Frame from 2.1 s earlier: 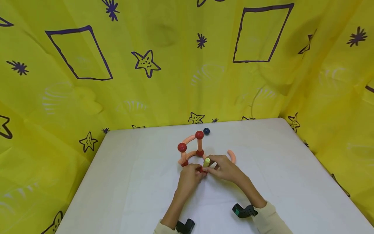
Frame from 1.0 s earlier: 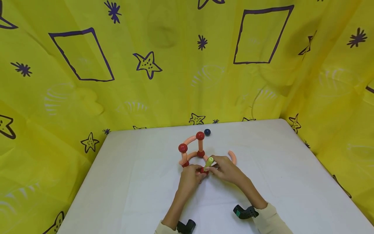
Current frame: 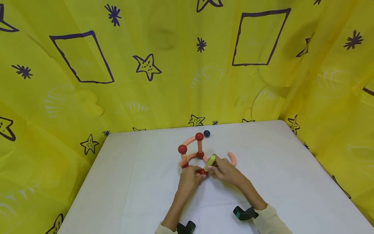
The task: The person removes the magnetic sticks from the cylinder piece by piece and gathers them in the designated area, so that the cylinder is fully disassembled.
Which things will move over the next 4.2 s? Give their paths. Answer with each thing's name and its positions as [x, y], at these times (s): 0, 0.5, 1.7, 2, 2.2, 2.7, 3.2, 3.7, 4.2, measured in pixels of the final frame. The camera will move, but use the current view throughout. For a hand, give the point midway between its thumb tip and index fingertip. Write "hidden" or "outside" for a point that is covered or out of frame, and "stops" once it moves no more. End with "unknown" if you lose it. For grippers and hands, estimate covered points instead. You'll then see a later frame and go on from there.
yellow-green straight magnetic stick: [210, 162] [210, 161] [249, 153] [257, 158] [259, 160] [262, 161] [262, 161] [262, 162] hidden
right hand: [211, 168] [211, 166] [251, 153] [260, 159] [263, 161] [267, 163] [266, 164] [267, 161] [249, 153]

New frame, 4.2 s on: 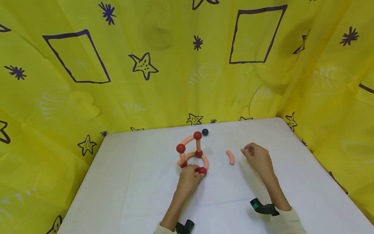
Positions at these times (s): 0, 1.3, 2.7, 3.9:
left hand: [204, 172] [185, 152] [184, 150] [187, 152]
right hand: [247, 151] [206, 173] stops

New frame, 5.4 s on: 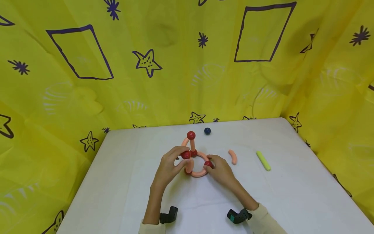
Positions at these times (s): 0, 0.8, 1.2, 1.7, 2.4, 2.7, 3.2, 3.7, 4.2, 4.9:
curved peach magnetic stick: [190, 166] [190, 166] [190, 166] [195, 167] [195, 165] [195, 164] [196, 162] [198, 161] [201, 162] [208, 156]
right hand: [209, 162] [207, 159] [205, 154] [197, 163] [196, 162] [197, 163] [198, 163] [201, 164] [206, 163] [211, 153]

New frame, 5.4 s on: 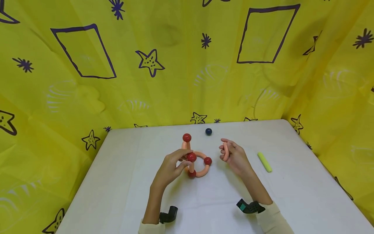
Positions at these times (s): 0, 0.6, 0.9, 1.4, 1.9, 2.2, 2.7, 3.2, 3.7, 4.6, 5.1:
curved peach magnetic stick: [226, 151] [238, 150] [243, 151] [244, 163] [245, 164] [244, 163] [240, 158] stops
left hand: [195, 159] [195, 159] [195, 159] [195, 159] [195, 159] [195, 159] [195, 159] [195, 159] [195, 160] [192, 156] [188, 154]
right hand: [227, 141] [237, 143] [245, 145] [247, 151] [246, 160] [248, 161] [242, 154] [239, 155] [239, 153] [204, 157] [191, 177]

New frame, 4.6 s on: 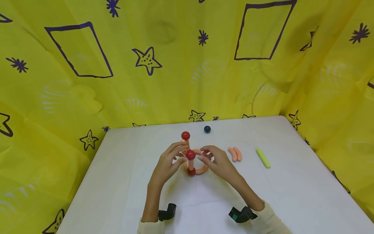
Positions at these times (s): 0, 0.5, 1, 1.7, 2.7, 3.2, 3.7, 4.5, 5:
right hand: [203, 155] [191, 175] [193, 175] [197, 164] [196, 158] stops

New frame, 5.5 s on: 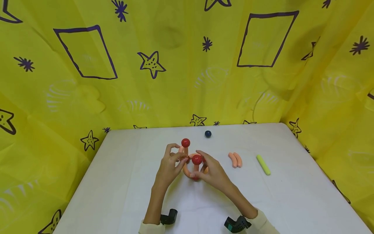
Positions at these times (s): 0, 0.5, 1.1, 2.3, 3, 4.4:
curved peach magnetic stick: [181, 151] [179, 151] [178, 152] [178, 152] [178, 152] [156, 160]
left hand: [189, 159] [184, 158] [183, 153] [183, 152] [183, 152] [159, 159]
right hand: [197, 163] [208, 165] [209, 161] [189, 143] stops

